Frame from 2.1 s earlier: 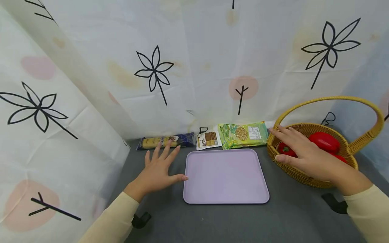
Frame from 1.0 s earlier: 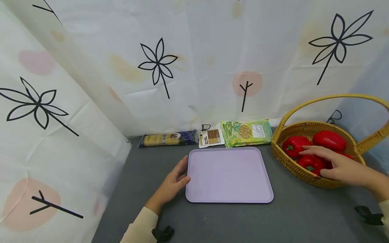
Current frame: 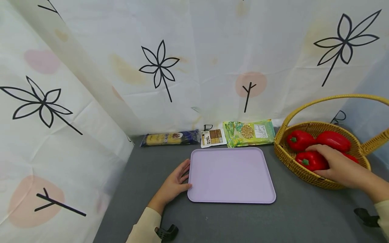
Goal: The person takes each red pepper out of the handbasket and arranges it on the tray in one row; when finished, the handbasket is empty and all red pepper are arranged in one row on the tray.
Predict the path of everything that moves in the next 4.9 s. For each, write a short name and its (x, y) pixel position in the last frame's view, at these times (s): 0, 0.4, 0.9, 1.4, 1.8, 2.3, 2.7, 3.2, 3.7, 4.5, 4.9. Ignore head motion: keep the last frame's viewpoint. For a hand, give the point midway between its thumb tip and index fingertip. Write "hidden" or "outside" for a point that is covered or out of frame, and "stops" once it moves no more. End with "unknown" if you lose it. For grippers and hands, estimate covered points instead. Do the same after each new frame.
red bell pepper: (312, 161) (308, 153) (295, 146) (257, 156) (236, 160) (216, 162) (207, 159) (199, 152) (197, 150) stops
right hand: (310, 163) (307, 153) (296, 146) (257, 157) (235, 161) (215, 162) (205, 157) (198, 150) (196, 147) (195, 148) (202, 144)

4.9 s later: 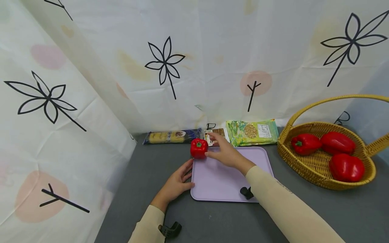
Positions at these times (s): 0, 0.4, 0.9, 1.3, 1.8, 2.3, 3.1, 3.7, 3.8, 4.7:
right hand: (206, 143) (216, 143) (232, 144) (251, 144) (287, 137) (314, 129) (320, 128) (302, 139) (301, 141) (302, 143)

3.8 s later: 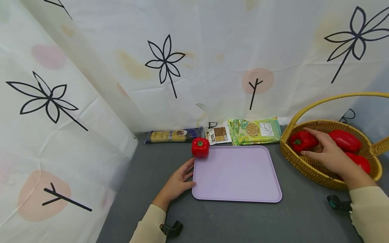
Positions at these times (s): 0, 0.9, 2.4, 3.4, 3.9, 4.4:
red bell pepper: (303, 141) (303, 143) (291, 139) (255, 150) (241, 150) (229, 151)
right hand: (304, 140) (305, 142) (293, 138) (255, 150) (241, 150) (228, 150)

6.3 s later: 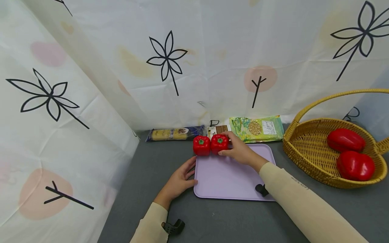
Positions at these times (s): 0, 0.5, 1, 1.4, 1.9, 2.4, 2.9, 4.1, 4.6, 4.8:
right hand: (219, 143) (219, 143) (224, 139) (233, 134) (250, 133) (267, 135) (296, 134) (371, 138) unknown

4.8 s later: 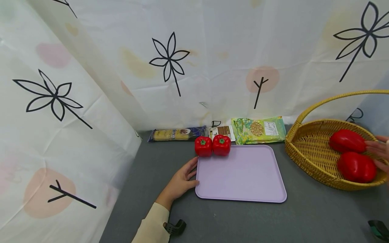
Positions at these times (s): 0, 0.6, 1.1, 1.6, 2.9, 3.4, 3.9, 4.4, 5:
red bell pepper: (357, 167) (344, 167) (337, 165) (345, 156) (314, 147) (285, 151) (263, 152) (253, 153) (247, 149)

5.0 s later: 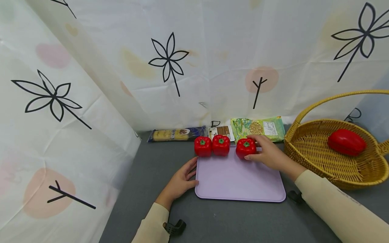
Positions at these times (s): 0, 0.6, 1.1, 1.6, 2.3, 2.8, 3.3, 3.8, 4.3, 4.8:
right hand: (246, 147) (240, 145) (239, 144) (242, 139) (264, 129) (287, 127) (309, 128) (333, 123) (359, 119) (365, 121)

